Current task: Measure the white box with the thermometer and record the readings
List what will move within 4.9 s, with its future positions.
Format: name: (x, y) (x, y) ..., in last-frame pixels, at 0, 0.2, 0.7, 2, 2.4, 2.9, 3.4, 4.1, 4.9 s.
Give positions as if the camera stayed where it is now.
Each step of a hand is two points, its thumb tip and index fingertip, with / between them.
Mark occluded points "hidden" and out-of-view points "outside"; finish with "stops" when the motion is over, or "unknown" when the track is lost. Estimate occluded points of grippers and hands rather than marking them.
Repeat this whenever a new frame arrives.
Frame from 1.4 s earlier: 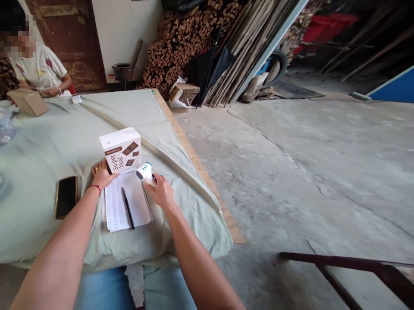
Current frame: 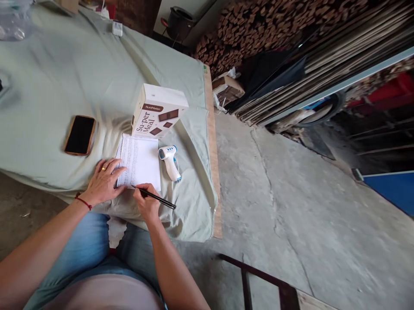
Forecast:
white and blue infrared thermometer: (170, 162) (170, 162) (170, 162) (170, 162) (170, 162) (170, 162) (170, 162) (170, 162) (166, 135)
black pen: (154, 196) (151, 196) (149, 196) (150, 197) (151, 197) (150, 197) (152, 197) (127, 163) (141, 175)
white Super Meal box: (158, 112) (158, 112) (158, 112) (158, 112) (158, 112) (158, 112) (158, 112) (158, 112) (155, 101)
left hand: (122, 185)/(126, 171) (123, 184)/(127, 171) (122, 185)/(128, 171) (123, 184)/(128, 171) (123, 184)/(127, 171) (124, 184)/(127, 171) (124, 184)/(127, 171) (121, 184)/(122, 172) (137, 119)/(132, 110)
right hand: (136, 189)/(135, 188) (135, 189)/(134, 188) (135, 189)/(134, 189) (136, 189)/(135, 190) (137, 188)/(135, 189) (137, 189)/(135, 190) (137, 188)/(136, 190) (141, 160)/(138, 154) (162, 139)/(155, 143)

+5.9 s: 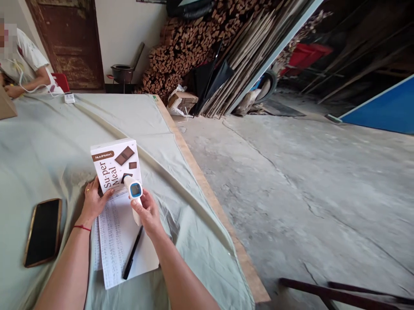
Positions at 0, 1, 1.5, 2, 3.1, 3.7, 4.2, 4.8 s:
white and blue infrared thermometer: (135, 194) (135, 197) (126, 207) (148, 214) (143, 252) stops
black pen: (133, 252) (133, 252) (133, 252) (133, 252) (159, 258) (173, 281) (172, 276) (163, 282)
white Super Meal box: (116, 166) (114, 173) (113, 176) (106, 188) (100, 208) stops
right hand: (132, 199)/(133, 190) (134, 201)/(132, 197) (130, 213)/(136, 202) (149, 216)/(153, 208) (143, 270)/(150, 255) (140, 272)/(146, 261) (145, 266)/(146, 262) (137, 277)/(137, 277)

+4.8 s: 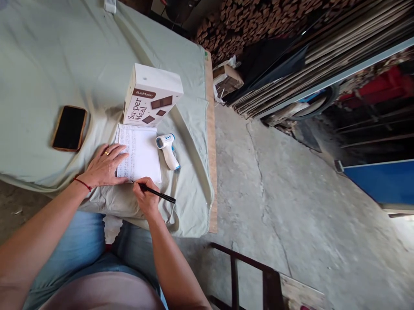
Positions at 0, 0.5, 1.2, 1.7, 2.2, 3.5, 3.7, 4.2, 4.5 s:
right hand: (136, 184)/(135, 185) (135, 184)/(134, 186) (137, 184)/(135, 186) (137, 185)/(135, 187) (137, 185)/(136, 187) (138, 184)/(137, 187) (139, 184)/(138, 187) (140, 184)/(138, 187) (147, 179)/(145, 176)

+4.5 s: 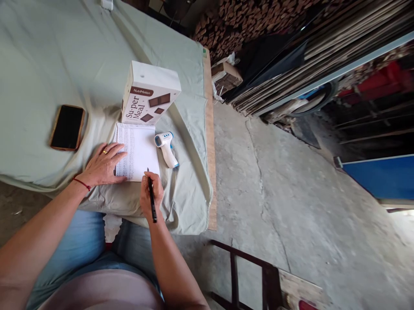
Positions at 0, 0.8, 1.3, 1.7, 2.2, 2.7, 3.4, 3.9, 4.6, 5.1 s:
white and blue infrared thermometer: (166, 149) (162, 139) (158, 117) (151, 110) (159, 108) (158, 108) (158, 108) (152, 129) (160, 145) (160, 145)
black pen: (151, 196) (128, 153) (128, 153) (128, 153) (128, 153) (128, 153) (128, 153) (128, 153) (137, 154) (157, 194)
white Super Meal box: (150, 93) (143, 95) (138, 87) (144, 83) (151, 78) (152, 76) (154, 70) (152, 79) (149, 89) (149, 89)
left hand: (124, 178)/(128, 155) (123, 121)/(116, 100) (122, 105)/(119, 97) (128, 106)/(124, 100) (131, 106)/(129, 99) stops
right hand: (146, 178)/(143, 175) (155, 150)/(162, 141) (158, 125)/(148, 127) (148, 123)/(142, 130) (152, 122)/(149, 121) (150, 124)/(150, 124) (150, 125)/(149, 123) (147, 142)/(151, 136) (145, 160)/(143, 160) (138, 181)/(136, 180)

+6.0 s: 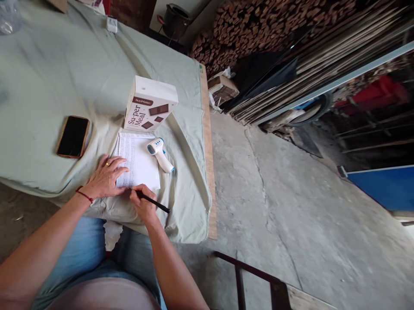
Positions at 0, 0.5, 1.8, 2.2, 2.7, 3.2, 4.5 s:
black pen: (151, 200) (152, 199) (152, 199) (152, 199) (151, 199) (154, 199) (160, 205)
right hand: (133, 192)/(132, 192) (134, 192)/(133, 193) (136, 192)/(134, 192) (137, 191)/(134, 192) (136, 192)/(134, 192) (138, 191)/(136, 192) (144, 189)/(142, 190)

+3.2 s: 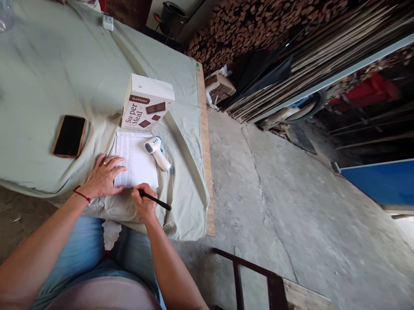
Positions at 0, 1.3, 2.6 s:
black pen: (152, 198) (157, 204) (145, 192)

